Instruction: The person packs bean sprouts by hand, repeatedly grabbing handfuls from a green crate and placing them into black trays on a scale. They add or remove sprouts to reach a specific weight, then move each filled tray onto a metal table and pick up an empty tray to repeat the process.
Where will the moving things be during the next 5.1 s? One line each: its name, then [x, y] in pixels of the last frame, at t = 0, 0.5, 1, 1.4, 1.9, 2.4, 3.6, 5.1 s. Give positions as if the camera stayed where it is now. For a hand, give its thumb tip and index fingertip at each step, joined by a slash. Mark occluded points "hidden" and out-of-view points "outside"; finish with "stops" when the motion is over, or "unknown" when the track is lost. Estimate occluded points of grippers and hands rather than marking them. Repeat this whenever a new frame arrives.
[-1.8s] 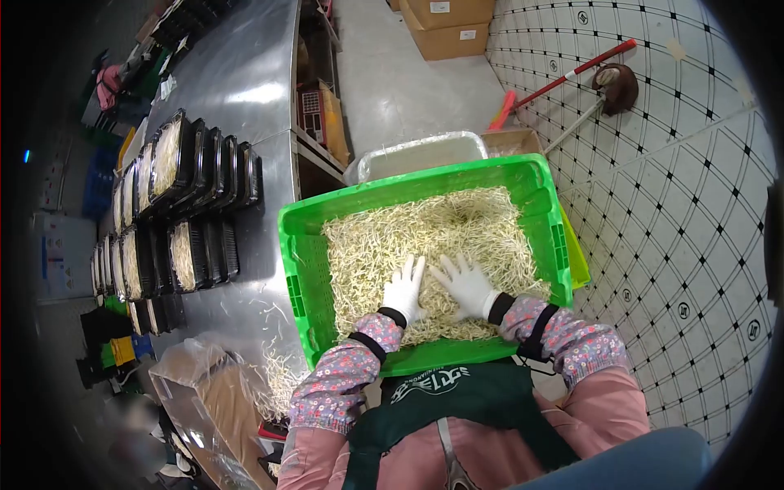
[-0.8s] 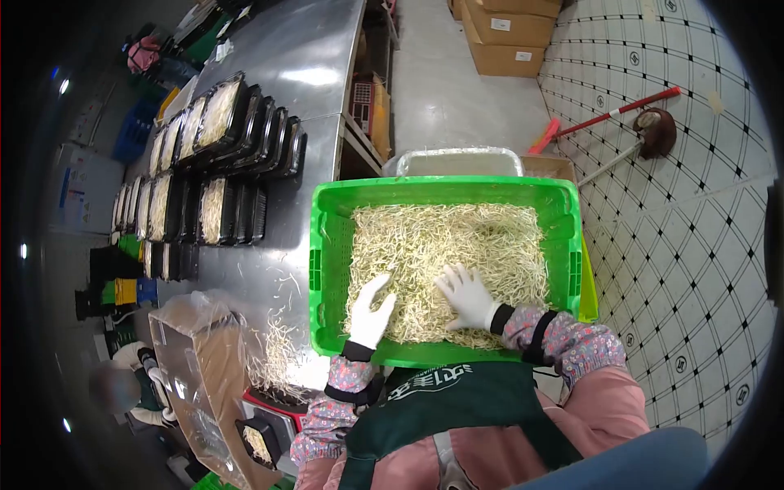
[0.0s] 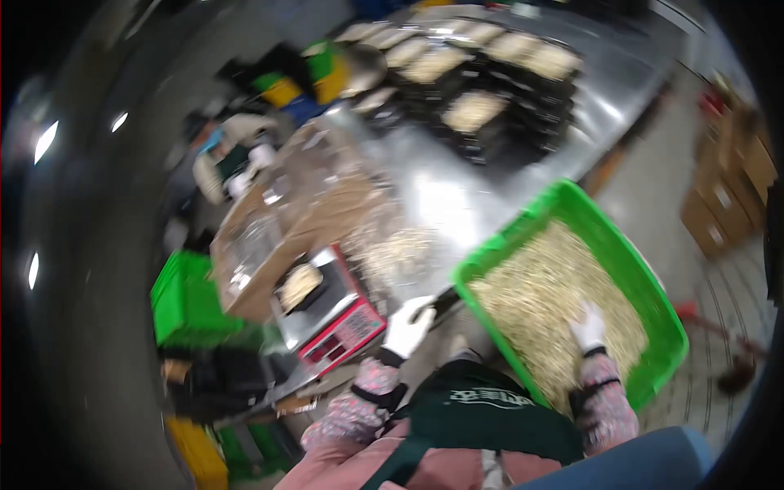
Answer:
black plastic tray: hidden [220, 367] [239, 366] [188, 323] [515, 312] [553, 290] [404, 212] [380, 213]
handful of bean sprouts: hidden hidden [578, 292] [580, 285] [536, 287] [553, 291] [409, 213] [380, 213]
left hand: [429, 312]/[430, 299] [254, 342]/[244, 341] [228, 377]/[227, 380] [212, 346]/[206, 347] [488, 327]/[504, 330] [517, 313]/[534, 312] [397, 247]/[402, 238] [246, 311]/[234, 307]
right hand: [568, 321]/[581, 300] [594, 305]/[603, 292] [571, 292]/[582, 282] [575, 286]/[581, 277] [528, 284]/[530, 264] [607, 300]/[608, 288] [508, 245]/[507, 235] [468, 318]/[473, 293]

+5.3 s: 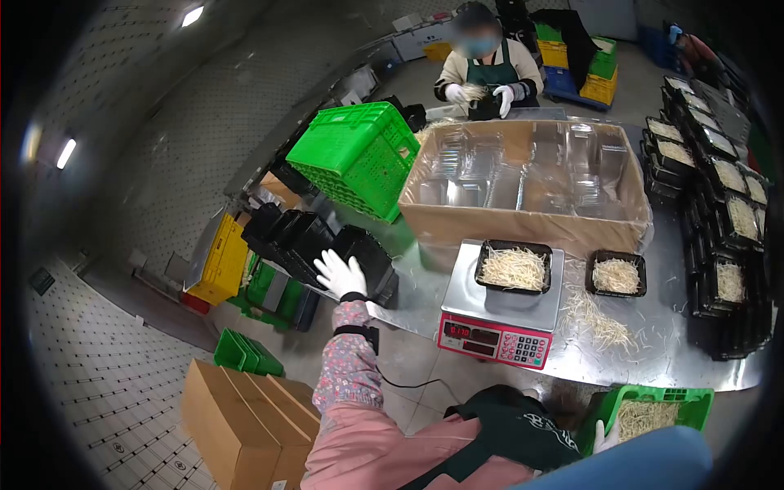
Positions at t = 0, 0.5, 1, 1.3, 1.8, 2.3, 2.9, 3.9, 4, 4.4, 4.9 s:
black plastic tray: [363, 257] [380, 192] [660, 340] stops
left hand: [351, 259]/[329, 250] [389, 223]/[383, 223] [637, 350]/[646, 345] [666, 444]/[688, 435] outside [630, 455]/[633, 463] outside/[643, 489] outside outside outside outside
right hand: [601, 425]/[614, 413] [597, 424]/[612, 413] outside outside outside outside outside outside outside outside outside

